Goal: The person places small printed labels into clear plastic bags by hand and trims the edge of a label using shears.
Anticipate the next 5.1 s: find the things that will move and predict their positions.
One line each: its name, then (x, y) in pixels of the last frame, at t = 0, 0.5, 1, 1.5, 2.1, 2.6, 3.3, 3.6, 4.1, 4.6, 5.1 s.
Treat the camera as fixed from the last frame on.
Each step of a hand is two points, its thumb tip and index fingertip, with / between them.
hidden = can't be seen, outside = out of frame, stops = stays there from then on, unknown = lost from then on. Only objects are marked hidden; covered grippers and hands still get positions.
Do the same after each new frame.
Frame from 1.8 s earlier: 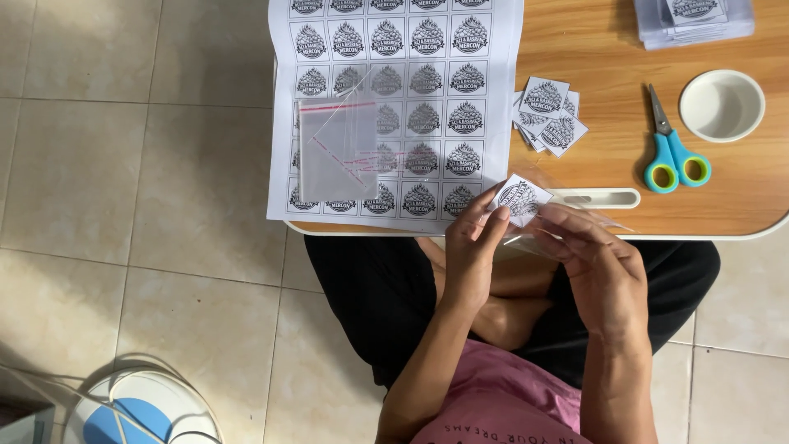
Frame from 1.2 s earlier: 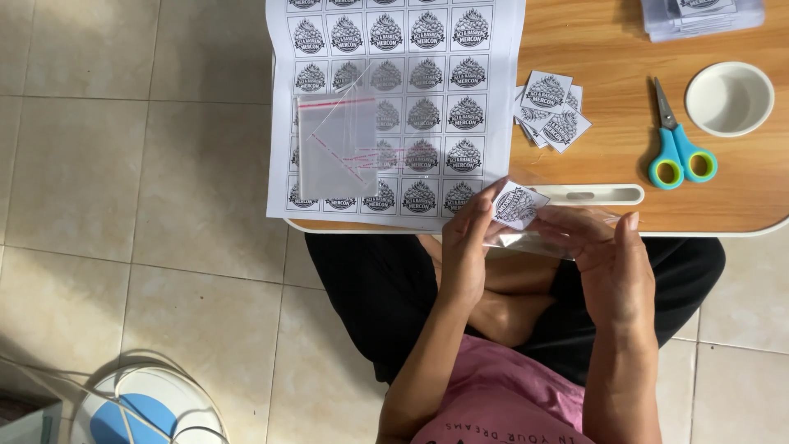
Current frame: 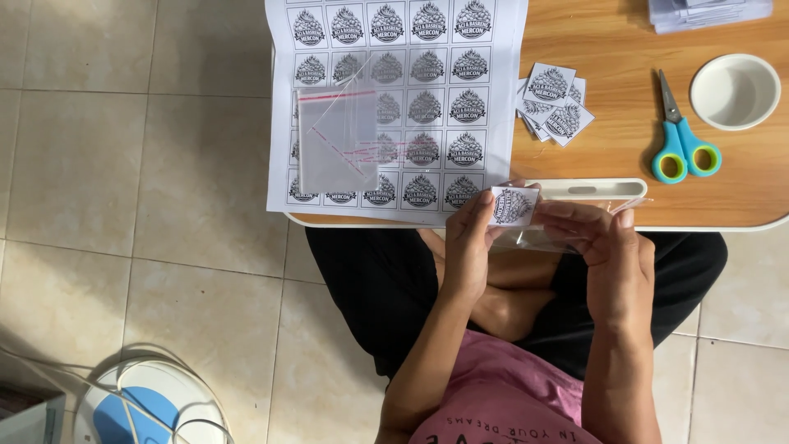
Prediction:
printed square paper label: (513, 206) (501, 203) (486, 200) (518, 210) (540, 232) outside outside stops
clear plastic bag with red strip: (562, 222) (551, 212) (526, 193) (574, 196) (561, 189) outside outside stops
left hand: (491, 198)/(514, 187) (498, 199)/(512, 179) (477, 199)/(490, 174) (504, 201)/(510, 172) (525, 214)/(530, 202) (471, 199)/(473, 173) (436, 200)/(440, 176) (396, 192)/(394, 166) (379, 194)/(378, 170) (381, 192)/(383, 168) (350, 167)/(335, 140)
right hand: (635, 212)/(559, 209) (633, 213)/(568, 205) (597, 216)/(603, 180) (590, 215)/(618, 177) (544, 227)/(564, 186) outside outside outside outside outside (693, 65)/(670, 40)

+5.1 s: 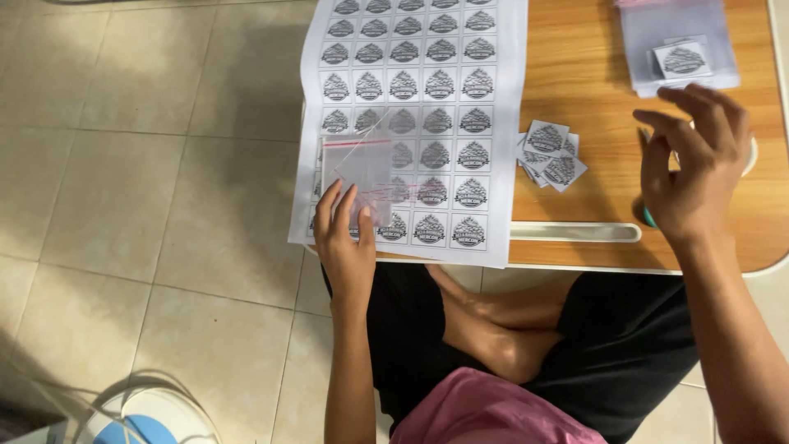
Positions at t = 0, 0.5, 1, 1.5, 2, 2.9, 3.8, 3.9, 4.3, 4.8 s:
clear plastic bag with red strip: (388, 164) (378, 169) (391, 161) (463, 218) (481, 218) (526, 150) (512, 87) stops
left hand: (367, 213)/(356, 189) (397, 193)/(383, 171) (371, 196)/(373, 190) (423, 231)/(459, 217) (508, 241)/(497, 240) (414, 233)/(399, 194) (400, 233)/(386, 192) (407, 233)/(395, 191) (405, 234)/(396, 193) (403, 233)/(404, 184)
right hand: (663, 138)/(641, 118) (574, 195)/(555, 175) (584, 213)/(571, 191) (505, 238)/(497, 234) (512, 232)/(509, 228) (528, 217)/(516, 184) (628, 200)/(622, 176) (620, 202)/(613, 179) (614, 207)/(607, 187) (616, 193)/(600, 160)

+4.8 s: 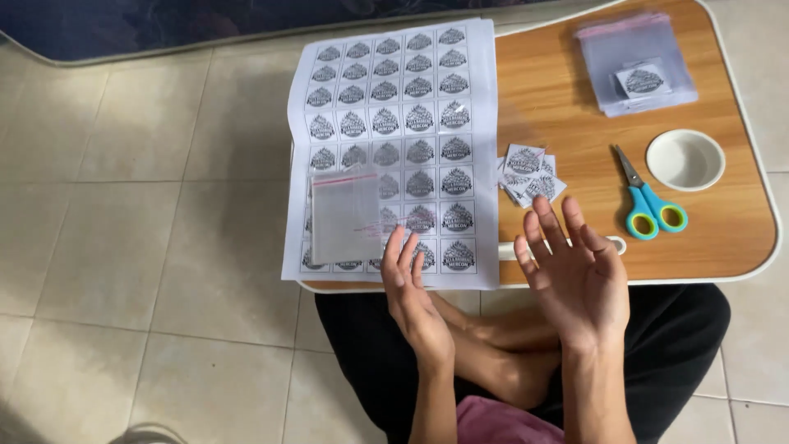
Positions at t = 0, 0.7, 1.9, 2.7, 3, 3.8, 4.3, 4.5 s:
clear plastic bag with red strip: (483, 127) (483, 127) (494, 184) (472, 246) (467, 243) (458, 240) (459, 230) (461, 229)
left hand: (400, 277)/(399, 234) (467, 261)/(453, 235) (468, 186)/(463, 178) (474, 254)/(466, 238) (492, 264)/(477, 245) (478, 254)/(478, 269) (491, 265)/(487, 269) (500, 265)/(495, 272)
right hand: (587, 231)/(569, 204) (634, 256)/(628, 235) (555, 218)/(541, 204) (489, 258)/(486, 255) (491, 263)/(488, 261) (519, 294)/(517, 292) (503, 286)/(494, 260) (513, 285)/(497, 256)

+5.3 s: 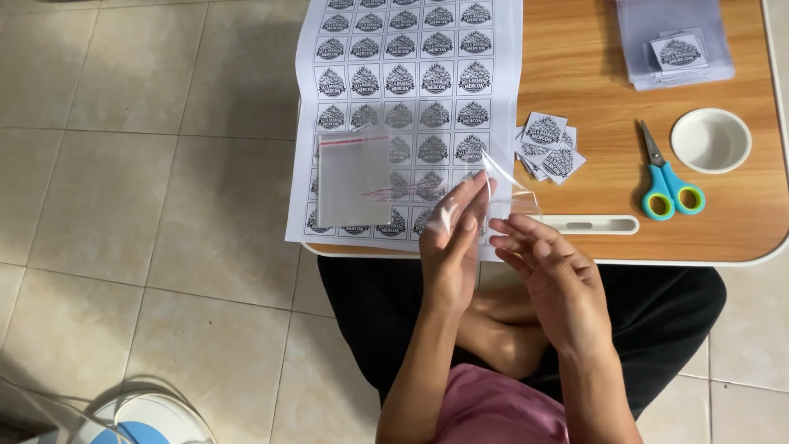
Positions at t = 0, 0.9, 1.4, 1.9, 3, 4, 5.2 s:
clear plastic bag with red strip: (485, 203) (471, 228) (479, 226) (514, 219) (512, 225) (458, 225) (470, 218)
printed square paper label: (544, 130) (544, 130) (544, 130) (544, 130) (544, 130) (548, 134) (504, 224)
left hand: (473, 217)/(471, 179) (459, 210)/(459, 209) (470, 214)/(480, 203) (501, 232)/(508, 201) (481, 231)/(490, 177) (430, 210)/(427, 166) (434, 198)/(430, 162)
right hand: (540, 246)/(514, 218) (519, 238)/(523, 238) (528, 251)/(519, 228) (562, 247)/(525, 210) (581, 240)/(508, 202) (546, 139)/(561, 114) (528, 237)/(521, 223)

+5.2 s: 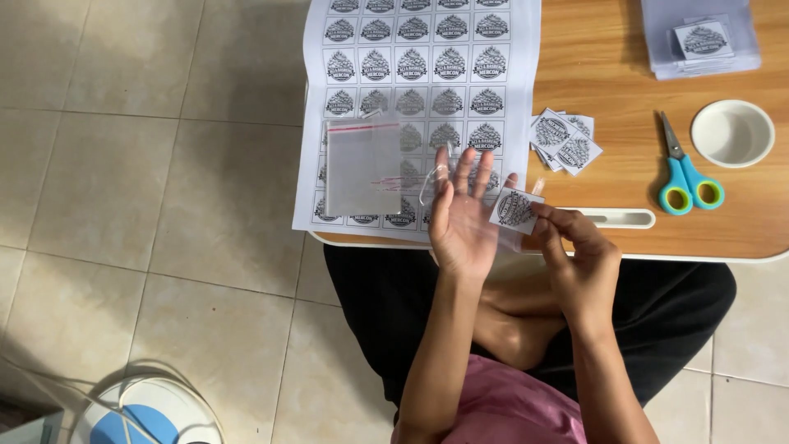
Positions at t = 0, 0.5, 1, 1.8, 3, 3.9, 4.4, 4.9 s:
clear plastic bag with red strip: (481, 203) (522, 213) (532, 218) (530, 221) (532, 241) (633, 194) outside outside
printed square paper label: (517, 210) (526, 209) (522, 206) (518, 211) (507, 201) (630, 206) outside (740, 7)
left hand: (445, 182)/(440, 145) (479, 203)/(488, 149) (500, 217)/(515, 165) (495, 219)/(507, 170) (501, 214)/(521, 193) (494, 218)/(492, 198) (484, 215)/(486, 197) (479, 217)/(484, 199)
right hand: (540, 224)/(534, 210) (541, 245)/(538, 233) (541, 241)/(540, 224) (545, 248)/(538, 228) (653, 228)/(639, 229) (652, 218)/(649, 208) outside/(777, 4) (749, 14)/(744, 18)

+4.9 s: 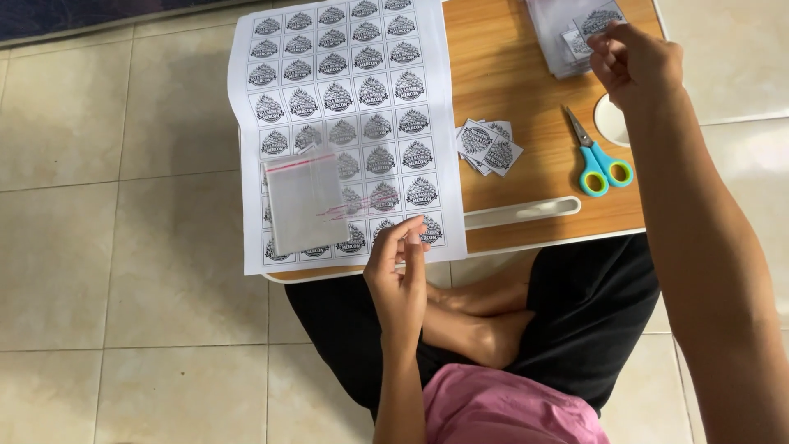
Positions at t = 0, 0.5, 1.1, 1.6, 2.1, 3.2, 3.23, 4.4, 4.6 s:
clear plastic bag with red strip: (584, 19) (573, 18) (566, 23) (523, 66) stops
printed square paper label: (600, 23) (592, 33) (589, 37) (560, 61) stops
clear plastic bag with red strip: (361, 163) (361, 163) (361, 163) (361, 163) (361, 163) (404, 196) (403, 200) (431, 244) (430, 244)
left hand: (419, 239)/(420, 221) (413, 239)/(417, 223) (413, 241)/(418, 224) (366, 250)/(365, 236) (347, 227)/(306, 197) (420, 251)/(399, 210) (417, 246)/(401, 211) (430, 233)/(410, 258) (437, 237)/(402, 268)
right hand: (615, 23)/(613, 27) (614, 33)/(612, 38) (618, 29)/(614, 46) (604, 46)/(603, 75) (556, 125)/(554, 151) (421, 242)/(413, 222) (423, 241)/(413, 223) (424, 286)/(437, 239) (431, 271)/(443, 242)

